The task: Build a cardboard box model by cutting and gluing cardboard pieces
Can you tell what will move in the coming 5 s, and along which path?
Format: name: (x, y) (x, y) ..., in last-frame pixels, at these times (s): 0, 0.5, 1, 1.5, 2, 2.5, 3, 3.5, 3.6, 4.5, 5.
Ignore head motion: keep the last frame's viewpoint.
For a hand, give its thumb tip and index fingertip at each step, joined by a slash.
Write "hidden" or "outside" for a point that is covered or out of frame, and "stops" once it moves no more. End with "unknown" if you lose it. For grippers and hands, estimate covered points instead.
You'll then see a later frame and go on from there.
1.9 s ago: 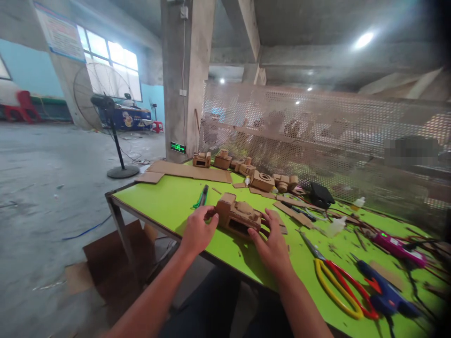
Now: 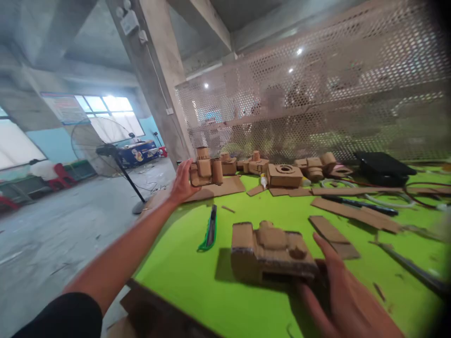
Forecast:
boxy cardboard camera body: (271, 253) (268, 248) (266, 251) (269, 250) (270, 249) (269, 247) (266, 246) (268, 249) (267, 247) (267, 251) (267, 251)
cardboard camera model with lens: (206, 169) (158, 257) (166, 269) (167, 282) (171, 287) (171, 293) (169, 293) (162, 305) stops
left hand: (200, 186)/(191, 159) (185, 258)/(142, 228) (191, 271)/(146, 241) (192, 281)/(156, 244) (194, 285)/(156, 243) (195, 286)/(161, 242) (194, 286)/(160, 242) (193, 291)/(157, 248) (193, 293)/(158, 249) (193, 291)/(158, 247) (195, 290)/(152, 248)
right hand: (302, 277)/(312, 235) (305, 272)/(309, 266) (305, 272)/(314, 274) (308, 271)/(315, 272) (306, 270)/(308, 265) (308, 272)/(308, 266) (308, 270)/(305, 253) (310, 272)/(309, 265) (310, 272)/(310, 265) (312, 278)/(312, 268) (307, 275)/(312, 272)

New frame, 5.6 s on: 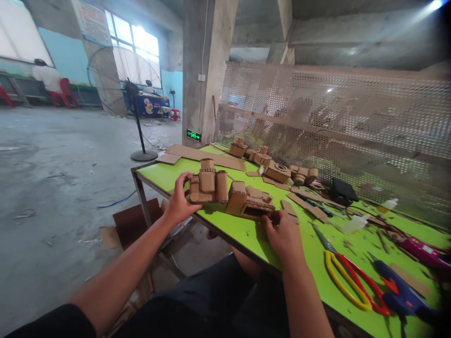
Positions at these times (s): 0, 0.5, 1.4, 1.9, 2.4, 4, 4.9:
cardboard camera model with lens: (209, 184) (199, 182) (187, 188) (181, 189) (193, 185) (223, 144) (212, 138)
left hand: (203, 203)/(190, 173) (195, 198)/(182, 172) (191, 194)/(163, 177) (185, 192)/(156, 176) (192, 186)/(168, 172) (220, 139)/(221, 137) (211, 136)/(210, 132)

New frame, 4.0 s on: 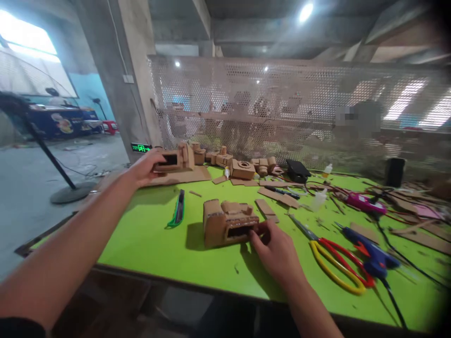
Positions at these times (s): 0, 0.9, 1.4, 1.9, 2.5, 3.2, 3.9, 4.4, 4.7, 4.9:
cardboard camera model with lens: (174, 159) (157, 154) (158, 160) (164, 159) (157, 161) stops
corrugated cardboard strip: (266, 210) (266, 210) (266, 210) (266, 210) (263, 205) (283, 243) (240, 277) (232, 321) outside outside
blue hot glue gun: (371, 253) (371, 253) (371, 253) (371, 253) (371, 253) (371, 253) (371, 253) (371, 253) (399, 322) outside
left hand: (167, 155)/(168, 152) (155, 152)/(153, 147) (166, 157)/(160, 153) (168, 157)/(158, 151) (204, 231)/(201, 202) (243, 276)/(245, 253) (246, 297)/(239, 271) unknown
right hand: (252, 231)/(256, 233) (252, 233)/(254, 234) (253, 234)/(254, 234) (261, 237)/(253, 228) (261, 217)/(264, 210) (314, 269)/(295, 255) outside/(312, 305) outside (270, 289)/(272, 293) (318, 304)/(310, 306)

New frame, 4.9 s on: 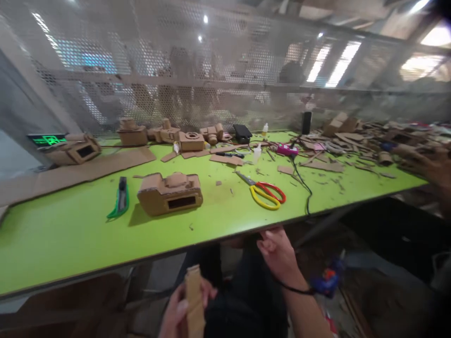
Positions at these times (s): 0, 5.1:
blue hot glue gun: (329, 278) (291, 180)
right hand: (258, 230)/(255, 233) (227, 201)/(217, 198)

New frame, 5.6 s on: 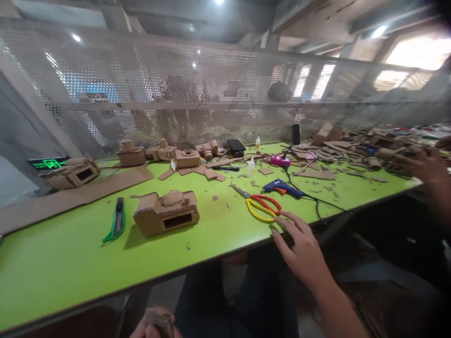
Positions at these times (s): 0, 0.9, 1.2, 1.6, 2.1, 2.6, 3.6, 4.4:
corrugated cardboard strip: hidden (201, 274) (203, 267) (206, 272) (209, 272) (207, 272) (239, 245) (242, 248)
yellow and red scissors: (260, 206) (278, 265) (255, 294) (254, 306) (249, 310) (252, 316) (297, 299) (284, 298)
right hand: (276, 230)/(274, 217) (269, 275)/(286, 278) (254, 317)/(262, 305) (248, 322)/(270, 318) (247, 320)/(270, 327) (252, 315)/(278, 321) (285, 302)/(308, 304) (272, 298)/(295, 308)

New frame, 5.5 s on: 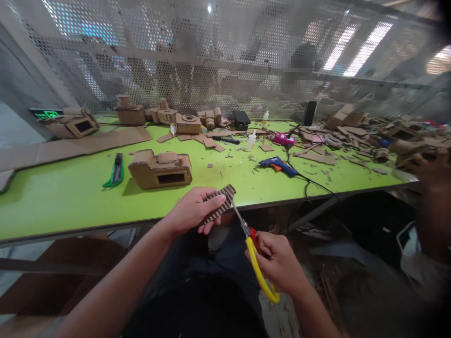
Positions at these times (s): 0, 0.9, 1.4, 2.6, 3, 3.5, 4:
corrugated cardboard strip: (218, 206) (211, 202) (229, 185) (232, 185) (231, 183) (229, 180) (234, 170)
yellow and red scissors: (254, 249) (258, 251) (264, 241) (260, 238) (259, 239) (263, 242) (290, 224)
left hand: (229, 198)/(221, 211) (222, 210)/(212, 208) (235, 187)/(226, 176) (239, 186)/(230, 181) (246, 190)/(239, 203) (243, 193)/(227, 202) (248, 182)/(239, 182)
right hand: (249, 250)/(272, 257) (255, 256)/(278, 257) (256, 247)/(276, 252) (252, 241)/(273, 249) (252, 242)/(276, 251) (257, 244)/(281, 250) (276, 221)/(292, 224)

